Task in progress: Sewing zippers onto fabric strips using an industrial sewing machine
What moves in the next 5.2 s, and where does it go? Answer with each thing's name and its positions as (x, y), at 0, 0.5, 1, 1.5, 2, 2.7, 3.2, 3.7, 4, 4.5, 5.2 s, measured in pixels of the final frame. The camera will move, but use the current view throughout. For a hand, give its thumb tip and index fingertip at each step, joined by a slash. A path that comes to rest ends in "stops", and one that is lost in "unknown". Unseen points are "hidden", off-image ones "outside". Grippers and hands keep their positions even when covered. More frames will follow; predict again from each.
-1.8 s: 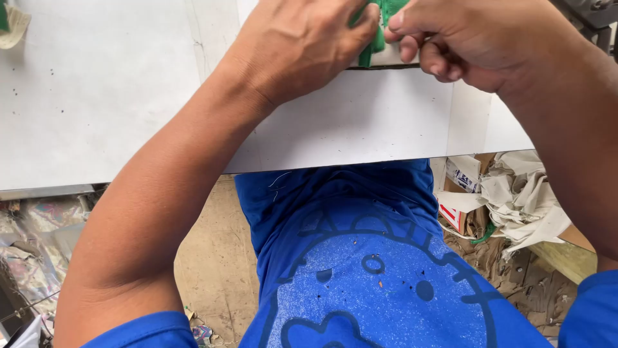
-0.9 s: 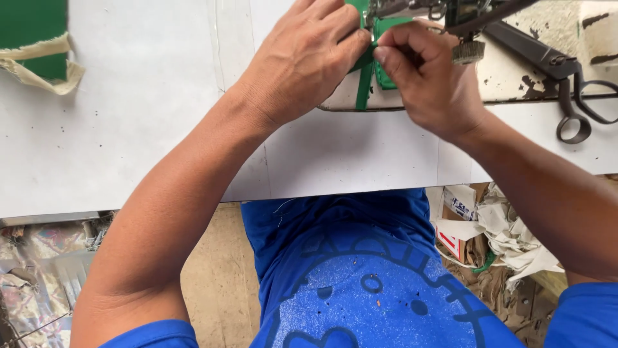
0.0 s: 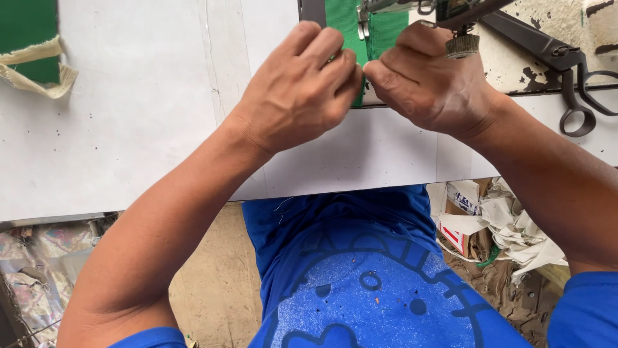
green fabric strip with zipper: (372, 34) (371, 38) (374, 41) (370, 40) (375, 44) (371, 18) (373, 24) outside outside outside (369, 19)
left hand: (351, 58)/(338, 77) (354, 76)/(339, 88) (364, 72)/(337, 90) (365, 83)/(339, 85) (344, 55)/(349, 57) (340, 36)/(340, 39) (339, 36)/(339, 36) (341, 34)/(339, 38) (343, 51)/(342, 41) (345, 34)/(342, 39) (347, 35)/(341, 45)
right hand: (385, 59)/(386, 75) (386, 79)/(381, 69) (374, 78)/(372, 75) (370, 64)/(377, 74) (370, 79)/(368, 78) (372, 65)/(371, 68) (392, 55)/(384, 53) (383, 72)/(364, 64) (369, 67)/(360, 70) (378, 39)/(369, 42) (395, 44)/(397, 45)

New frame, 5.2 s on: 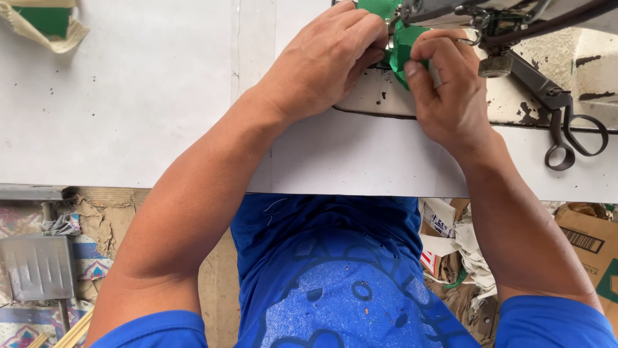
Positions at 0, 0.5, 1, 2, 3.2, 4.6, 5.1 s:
green fabric strip with zipper: (398, 34) (387, 17) (384, 22) (383, 26) outside outside (385, 17)
black metal scissors: (550, 95) (550, 95) (550, 95) (550, 95) (550, 95) (553, 102) (549, 118)
left hand: (375, 45)/(369, 53) (378, 51)/(376, 54) (386, 54)/(374, 63) (372, 47)/(363, 71) (386, 67)/(380, 71) (362, 87)/(364, 91) (379, 86)/(366, 87)
right hand: (416, 62)/(418, 63) (414, 67)/(410, 71) (408, 67)/(407, 73) (398, 64)/(398, 76) (390, 75)/(395, 74) (473, 73)/(478, 53) (470, 74)/(476, 67)

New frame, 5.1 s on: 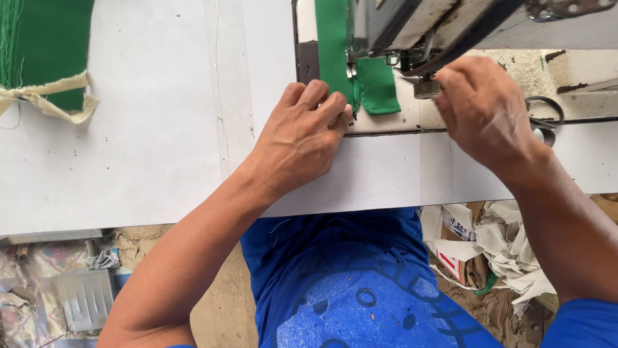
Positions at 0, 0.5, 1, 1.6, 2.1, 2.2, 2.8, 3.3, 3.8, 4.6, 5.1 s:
green fabric strip with zipper: (340, 53) (340, 57) (340, 56) (339, 54) (338, 56) (338, 57) (333, 63) (332, 65) (332, 67) (335, 71) (332, 63)
black metal scissors: (529, 116) (498, 114) (493, 108) (476, 92) (484, 97) (476, 83) (504, 94) (506, 81) (511, 81) (507, 89) (503, 121)
left hand: (345, 112)/(336, 114) (347, 117)/(338, 115) (343, 121)/(346, 109) (342, 121)/(349, 106) (344, 119)/(346, 110) (336, 124)/(349, 107) (329, 126)/(334, 117) (329, 129)/(336, 114) (328, 132)/(336, 112) (331, 122)/(336, 111) (334, 116)/(334, 110)
right hand: (437, 87)/(443, 79) (400, 106)/(394, 97) (395, 101)/(391, 93) (394, 107)/(377, 96) (403, 112)/(379, 102) (381, 99)/(391, 102) (420, 107)/(388, 100) (412, 83)/(398, 97) (429, 98)/(403, 104) (425, 92)/(405, 107) (418, 103)/(399, 97)

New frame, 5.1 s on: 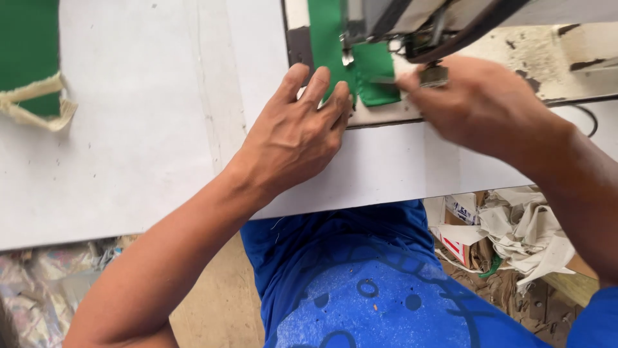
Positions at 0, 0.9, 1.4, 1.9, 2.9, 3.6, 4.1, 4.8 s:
green fabric strip with zipper: (333, 46) (354, 62) (355, 70) (352, 82) (354, 82) (358, 55) (372, 45) (255, 89)
black metal scissors: (521, 102) (513, 82) stops
left hand: (338, 106)/(337, 99) (337, 117)/(345, 100) (339, 121)/(339, 101) (341, 116)/(349, 92) (343, 116)/(343, 101) (341, 103)/(345, 79) (328, 81)/(348, 51) (344, 80)/(349, 63)
right hand: (427, 86)/(406, 80) (377, 88)/(383, 90) (375, 87)/(382, 95) (373, 94)/(376, 96) (369, 108)/(360, 99) (365, 93)/(359, 86) (385, 87)/(385, 68) (388, 81)/(384, 65)

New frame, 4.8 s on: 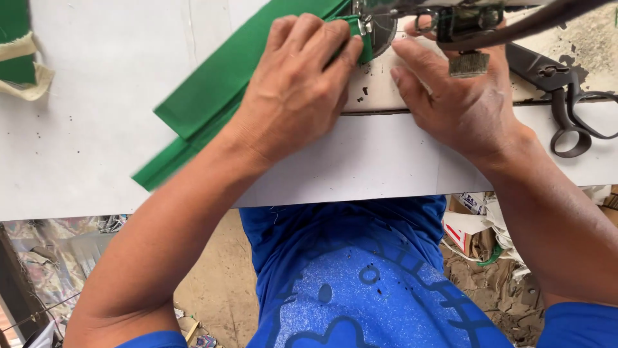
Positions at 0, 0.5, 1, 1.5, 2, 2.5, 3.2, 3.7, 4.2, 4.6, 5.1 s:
green fabric strip with zipper: (246, 68) (224, 72) (219, 46) (224, 39) (188, 26) (200, 6) (150, 46) (278, 166) (251, 159) (202, 132) (234, 134)
black metal scissors: (548, 73) (548, 73) (548, 73) (548, 73) (548, 73) (548, 73) (544, 67) (461, 124) (436, 128) (550, 85) (521, 90)
left hand: (350, 61)/(357, 41) (350, 58)/(337, 62) (351, 69)/(343, 59) (345, 71)/(352, 54) (315, 31)/(337, 28) (329, 25)/(352, 13) (285, 1)/outside (251, 94)/(223, 60) (196, 105)/(151, 63) (289, 214)/(275, 172) (326, 209)/(310, 167)
right hand: (403, 62)/(400, 43) (339, 121)/(362, 63) (346, 127)/(367, 63) (349, 140)/(366, 72) unknown

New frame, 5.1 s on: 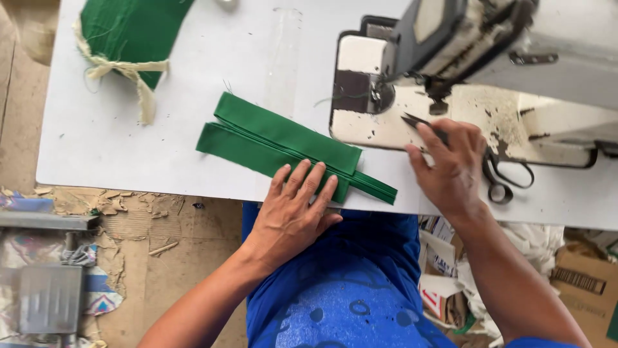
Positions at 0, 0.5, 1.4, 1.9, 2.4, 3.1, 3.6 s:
green fabric strip with zipper: (285, 148) (283, 146) (274, 168) (274, 169) (271, 163) (412, 226) hidden
black metal scissors: (468, 147) (473, 146) (462, 175) (447, 209) (474, 179) (491, 151) (491, 151)
left hand: (340, 213)/(334, 178) (322, 210)/(333, 184) (310, 201)/(331, 193) (312, 203)/(330, 194) (305, 201)/(323, 198) (414, 274)/(405, 241) (436, 232)/(433, 214)
right hand: (411, 142)/(419, 127) (383, 148)/(384, 146) (426, 171)/(410, 153) (381, 190)/(400, 191) (421, 145)/(433, 149) (469, 275)/(459, 272) outside

